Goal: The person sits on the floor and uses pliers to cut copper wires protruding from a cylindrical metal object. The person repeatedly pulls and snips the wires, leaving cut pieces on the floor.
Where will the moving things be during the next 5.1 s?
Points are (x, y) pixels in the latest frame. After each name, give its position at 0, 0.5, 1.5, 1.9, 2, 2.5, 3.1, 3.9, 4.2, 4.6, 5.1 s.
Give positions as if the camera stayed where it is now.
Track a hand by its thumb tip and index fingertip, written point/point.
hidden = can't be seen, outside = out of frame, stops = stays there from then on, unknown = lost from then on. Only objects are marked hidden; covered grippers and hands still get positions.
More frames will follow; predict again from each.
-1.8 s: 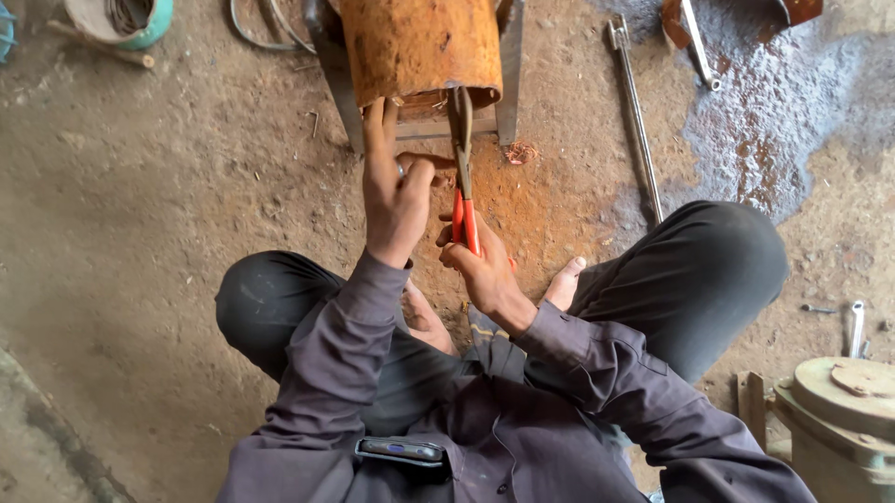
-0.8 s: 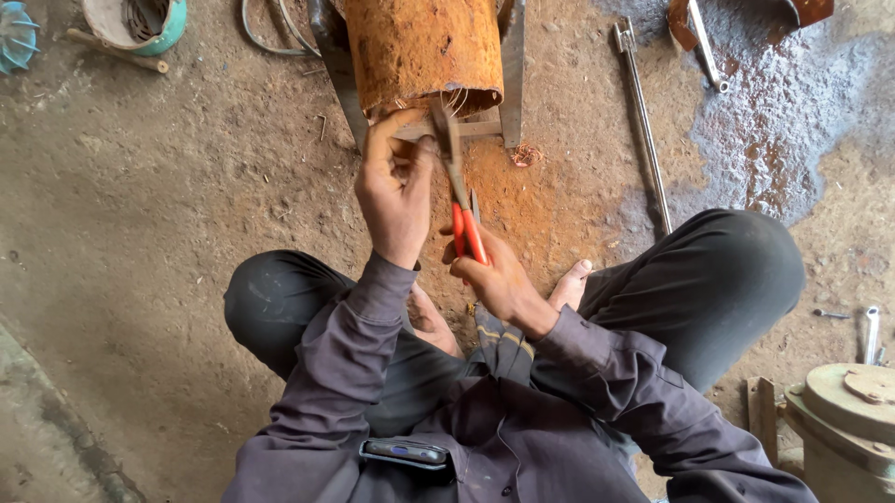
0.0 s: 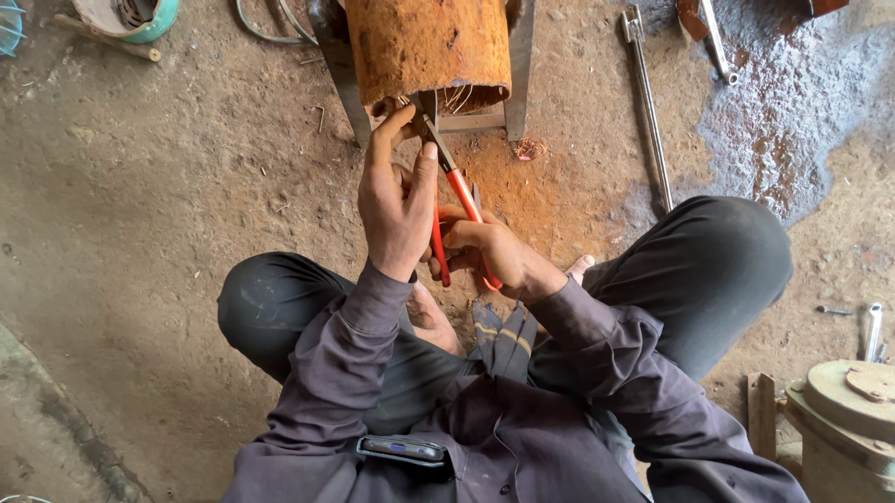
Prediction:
red-handled metal snips: (442, 170) (425, 144) (460, 165) (452, 173) (452, 174) (460, 185) (464, 184) (425, 169) (427, 163) (422, 161) (440, 167)
left hand: (429, 149)/(405, 109) (427, 147)/(400, 109) (407, 141)/(403, 115) (412, 153)/(410, 146) (428, 156)/(434, 155) (436, 149)/(440, 144) (440, 157)/(449, 144) (410, 144)/(407, 125) (415, 146)/(415, 131) (422, 147)/(424, 132) (424, 146)/(425, 128)
right hand: (454, 238)/(421, 226) (419, 194)/(401, 182) (447, 232)/(443, 202) (444, 238)/(441, 206) (445, 241)/(439, 214) (451, 254)/(443, 225) (453, 255)/(444, 233) (424, 235)/(397, 205) (412, 219)/(392, 193) (409, 212)/(398, 205) (417, 226)/(407, 211)

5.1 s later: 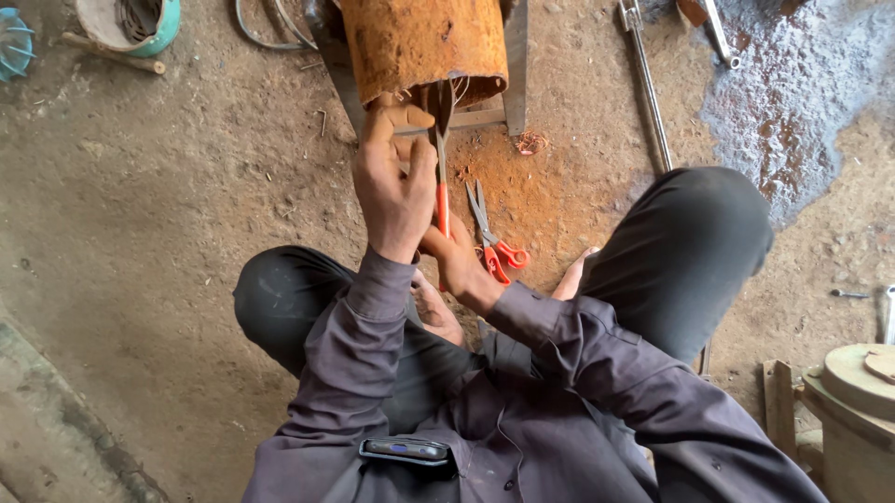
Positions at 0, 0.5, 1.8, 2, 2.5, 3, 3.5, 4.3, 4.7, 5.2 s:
red-handled metal snips: (442, 165) (459, 187) (469, 192) (471, 191) (480, 189) (475, 190) (470, 190) (440, 177) (429, 162) (428, 163)
left hand: (424, 143)/(425, 125) (434, 139)/(436, 118) (410, 153)/(418, 135) (417, 160)/(427, 142) (423, 147)/(432, 138) (438, 158)/(448, 134) (428, 153)/(429, 123) (401, 162)/(404, 119) (409, 153)/(409, 118) (417, 143)/(417, 114)
right hand: (422, 224)/(411, 210) (449, 256)/(434, 223) (461, 267)/(448, 228) (461, 267)/(449, 228) (468, 264)/(454, 223) (464, 263)/(453, 224) (459, 264)/(448, 224) (437, 251)/(413, 218) (422, 224)/(400, 205) (411, 202)/(398, 183)

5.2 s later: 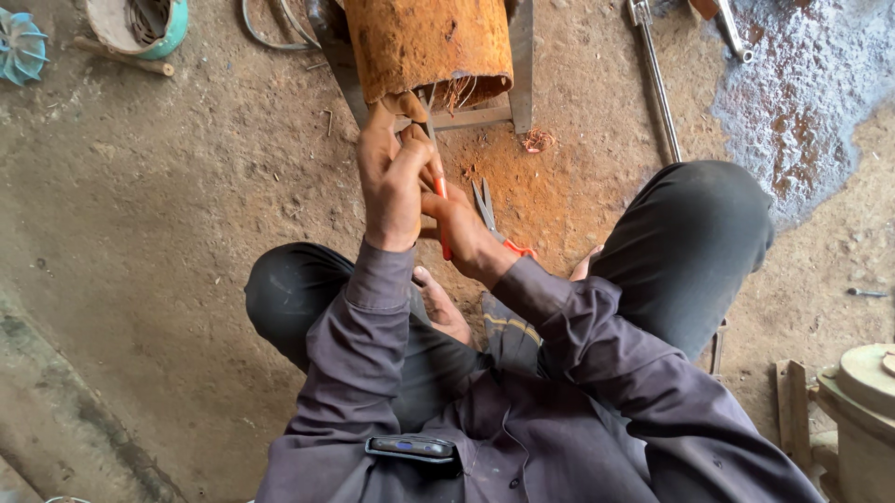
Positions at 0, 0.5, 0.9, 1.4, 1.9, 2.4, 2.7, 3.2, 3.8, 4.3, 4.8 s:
red-handled metal snips: (434, 162) (430, 156) (433, 144) (428, 150) (442, 171) (460, 187) (463, 204) (476, 207) (530, 178) (552, 167) (578, 157)
left hand: (422, 143)/(422, 114) (410, 145)/(413, 109) (412, 134)/(412, 104) (407, 134)/(406, 109) (385, 164)/(366, 152) (443, 167)/(453, 168) (446, 154)/(451, 150) (445, 150)/(449, 141) (476, 193)/(481, 116) (457, 153)/(451, 117) (496, 166)/(503, 151)
right hand: (417, 202)/(403, 182) (422, 185)/(412, 197) (423, 181)/(402, 173) (419, 203)/(407, 191) (432, 230)/(425, 210) (451, 252)/(447, 231) (460, 265)/(452, 246) (469, 264)/(462, 238) (498, 236)/(496, 197) (515, 227)/(512, 184) (532, 214)/(530, 173)

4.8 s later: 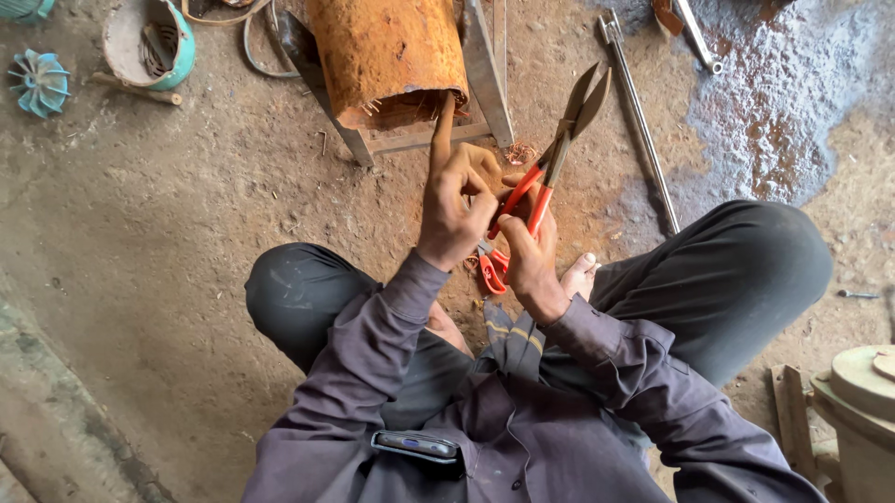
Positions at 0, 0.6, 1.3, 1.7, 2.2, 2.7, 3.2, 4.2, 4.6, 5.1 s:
red-handled metal snips: (548, 165) (548, 165) (613, 141) (529, 172) (523, 165) (520, 165) (509, 168) (533, 151) (532, 155) (533, 161)
left hand: (468, 175)/(474, 161) (415, 124)/(413, 126) (510, 254)/(506, 240) (577, 333)/(588, 308) (571, 342)/(584, 332) (434, 328)/(427, 324) (413, 325)/(425, 308) (582, 329)/(593, 298) (568, 324)/(575, 305) (426, 354)/(419, 331)
right hand: (507, 221)/(505, 182) (505, 222)/(504, 183) (547, 201)/(549, 150) (488, 244)/(482, 191) (487, 241)/(481, 192) (489, 243)/(482, 189) (482, 246)/(473, 192) (495, 231)/(489, 176) (499, 235)/(491, 180) (505, 241)/(496, 183)

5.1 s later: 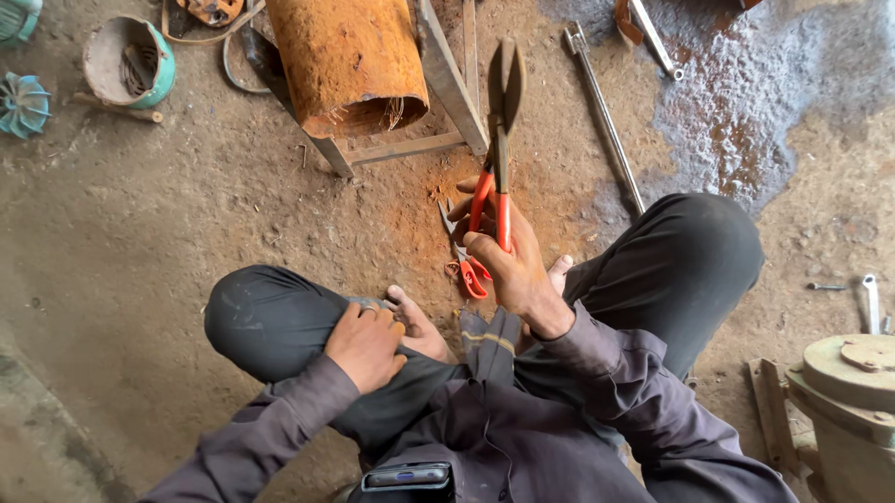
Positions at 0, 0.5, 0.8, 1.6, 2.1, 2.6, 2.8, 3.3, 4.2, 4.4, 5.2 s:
red-handled metal snips: (498, 165) (468, 176) (428, 188) (430, 192) (394, 192) (396, 178) (397, 168) stops
left hand: (407, 360)/(401, 337) (403, 361)/(381, 341) (385, 209)/(376, 185) (300, 161)/(305, 144) (339, 183)/(352, 154) (356, 175)/(366, 148) (359, 172)/(370, 147) (411, 170)/(373, 159) (408, 169)/(404, 159) (396, 162)/(392, 150) (399, 159)/(393, 159)
right hand: (474, 243)/(464, 187) (453, 251)/(442, 198) (435, 260)/(419, 220) (437, 269)/(420, 225) (409, 250)/(386, 233) (400, 225)/(398, 195) (396, 218)/(389, 185) (393, 202)/(395, 183) (401, 208)/(400, 196) (395, 205)/(395, 183) (396, 224)/(389, 206)

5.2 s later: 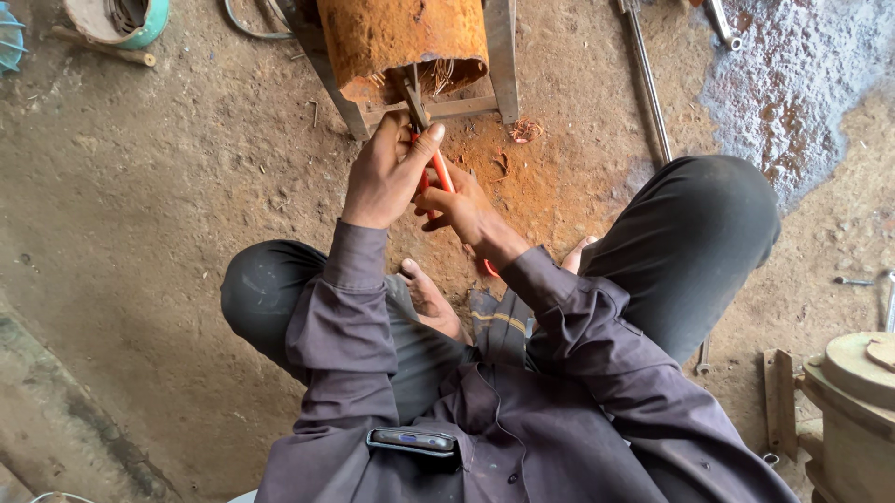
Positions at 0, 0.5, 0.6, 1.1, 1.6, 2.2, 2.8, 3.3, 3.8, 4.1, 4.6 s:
red-handled metal snips: (425, 138) (423, 135) (420, 134) (429, 143) (432, 140) (439, 144) (439, 138) (436, 137) (454, 146) (461, 176) (470, 186)
left hand: (433, 128)/(422, 126) (434, 128)/(415, 127) (430, 131)/(394, 121) (433, 112)/(377, 60) (388, 115)/(390, 97) (417, 114)/(382, 67) (419, 103)/(379, 67) (424, 95)/(406, 79) (432, 98)/(364, 64) (421, 93)/(420, 92) (416, 97)/(379, 61)
right hand: (422, 198)/(413, 177) (421, 191)/(407, 175) (421, 188)/(417, 163) (425, 188)/(421, 192) (425, 201)/(418, 184) (437, 205)/(423, 200) (439, 200)/(424, 195) (427, 195)/(423, 162) (434, 205)/(423, 173) (436, 238)/(428, 211) (448, 247)/(442, 215)

